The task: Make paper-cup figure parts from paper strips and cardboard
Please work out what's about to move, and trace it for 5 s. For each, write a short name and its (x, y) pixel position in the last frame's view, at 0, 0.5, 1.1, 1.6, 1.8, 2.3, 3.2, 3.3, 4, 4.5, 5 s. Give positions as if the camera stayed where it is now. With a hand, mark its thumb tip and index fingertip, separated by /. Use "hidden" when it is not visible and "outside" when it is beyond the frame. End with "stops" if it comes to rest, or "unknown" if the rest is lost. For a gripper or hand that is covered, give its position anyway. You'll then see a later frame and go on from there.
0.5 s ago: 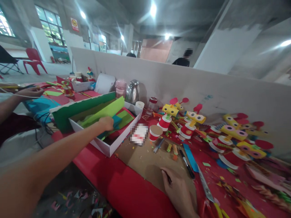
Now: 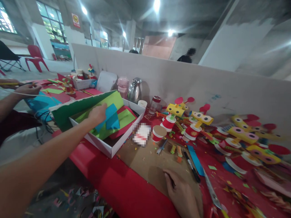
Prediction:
green paper strip: (119, 123) (119, 123) (110, 119) (109, 114) (120, 100) outside outside outside (173, 185) (175, 180) (174, 177)
stack of green and blue paper sheets: (105, 108) (105, 106) (99, 107) (103, 108) (105, 109) (117, 121) stops
left hand: (107, 115)/(108, 110) (111, 118)/(114, 119) (98, 114)/(104, 113) (97, 114)/(103, 110) (103, 115)/(106, 109) (132, 204)/(148, 212) outside outside (146, 176)/(149, 177) (150, 162)/(144, 160) (148, 160)/(144, 159)
right hand: (168, 175)/(163, 172) (168, 173)/(165, 170) (110, 137)/(109, 137) (116, 114)/(121, 120) (134, 106)/(132, 108) outside outside outside (192, 211)/(184, 210) (191, 191)/(189, 191) (192, 192)/(191, 195)

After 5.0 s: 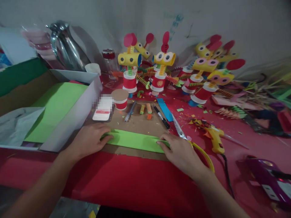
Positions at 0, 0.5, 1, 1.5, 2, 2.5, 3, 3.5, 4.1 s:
green paper strip: (135, 141) (135, 144) (134, 144) (134, 144) (129, 143) (131, 144) stops
left hand: (112, 135)/(110, 135) (110, 138)/(108, 138) (111, 137)/(108, 137) (109, 136)/(107, 133) (114, 154)/(117, 142) (122, 170)/(122, 145) (119, 171)/(123, 148) (120, 166)/(127, 150) (106, 163)/(102, 144)
right hand: (161, 142)/(161, 143) (160, 142)/(161, 144) (160, 141)/(162, 143) (161, 141)/(162, 142) (154, 154)/(151, 146) (138, 168)/(138, 147) (143, 173)/(153, 149) (136, 168)/(137, 147) (142, 170)/(149, 148)

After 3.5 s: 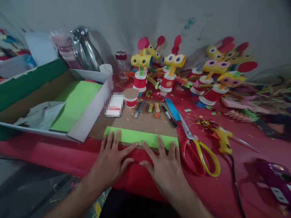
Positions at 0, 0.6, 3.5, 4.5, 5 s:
green paper strip: (140, 138) (141, 139) (111, 94) (109, 88) (109, 87)
red and yellow handled scissors: (190, 136) (190, 136) (184, 109) (144, 128) (145, 127)
left hand: (130, 157)/(137, 143) (117, 153)/(114, 136) (112, 94)/(111, 91) (117, 96)/(110, 87) (117, 95)/(110, 86)
right hand: (144, 160)/(145, 141) (150, 163)/(157, 143) (176, 132)/(176, 131) (154, 130)/(139, 136) (154, 129)/(140, 133)

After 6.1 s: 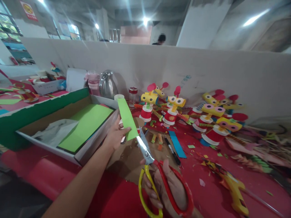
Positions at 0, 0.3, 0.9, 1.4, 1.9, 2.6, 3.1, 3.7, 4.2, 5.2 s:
green paper strip: (127, 119) (129, 118) (133, 125) (134, 130) (132, 127) (135, 131) (135, 134) (132, 132) (135, 135) (132, 141)
red and yellow handled scissors: (149, 159) (150, 158) (150, 155) (149, 156) (150, 156) (150, 156) (150, 158) (148, 159) (151, 157) (157, 154)
left hand: (133, 127)/(125, 111) (135, 129)/(128, 112) (138, 132)/(136, 120) (136, 129)/(135, 124) (135, 129)/(135, 123) (135, 127)/(137, 125) (136, 130)/(136, 124) (135, 129)/(135, 124) (138, 131)/(138, 127) (135, 130)/(132, 125)
right hand: (165, 158)/(143, 163) (164, 158)/(145, 164) (164, 159)/(145, 162) (154, 164)/(144, 162) (164, 160)/(145, 163) (153, 168)/(143, 164) (163, 163)/(144, 177) (161, 165)/(143, 180) (167, 162)/(145, 177) (152, 167)/(149, 153)

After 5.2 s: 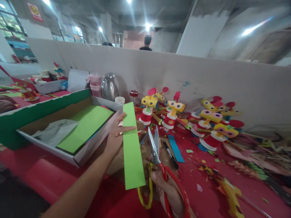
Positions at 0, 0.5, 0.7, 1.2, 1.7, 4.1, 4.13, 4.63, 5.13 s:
green paper strip: (131, 144) (138, 148) (137, 148) (120, 124) (121, 125) (131, 142) (131, 143) (130, 138) (115, 122)
red and yellow handled scissors: (156, 157) (158, 157) (157, 158) (143, 168) (141, 171) (145, 166) (145, 166) (150, 162) (149, 164)
left hand: (135, 133)/(132, 128) (127, 132)/(120, 125) (144, 153)/(142, 153) (127, 127)/(125, 123) (128, 129)/(126, 124) (134, 136)/(133, 128) (134, 136)/(133, 129) (134, 136)/(132, 126) (121, 124)/(117, 116)
right hand: (151, 171)/(148, 157) (145, 172)/(150, 160) (144, 172)/(149, 161) (151, 175)/(138, 174) (147, 176)/(133, 177) (146, 175)/(137, 170) (147, 174)/(138, 170) (162, 167)/(143, 167) unknown

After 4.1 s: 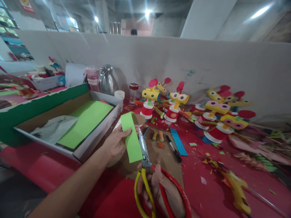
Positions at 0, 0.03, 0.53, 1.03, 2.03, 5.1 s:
green paper strip: (131, 137) (132, 137) (130, 133) (114, 116) (122, 130) (137, 146)
red and yellow handled scissors: (146, 161) (146, 161) (151, 157) (150, 159) (147, 164) hidden
left hand: (134, 130)/(133, 123) (134, 130)/(133, 123) (134, 130)/(132, 120) (119, 119)/(116, 110) (124, 123)/(124, 118) (136, 131)/(137, 125)
right hand: (147, 170)/(139, 164) (149, 169)/(139, 164) (164, 161)/(145, 162) unknown

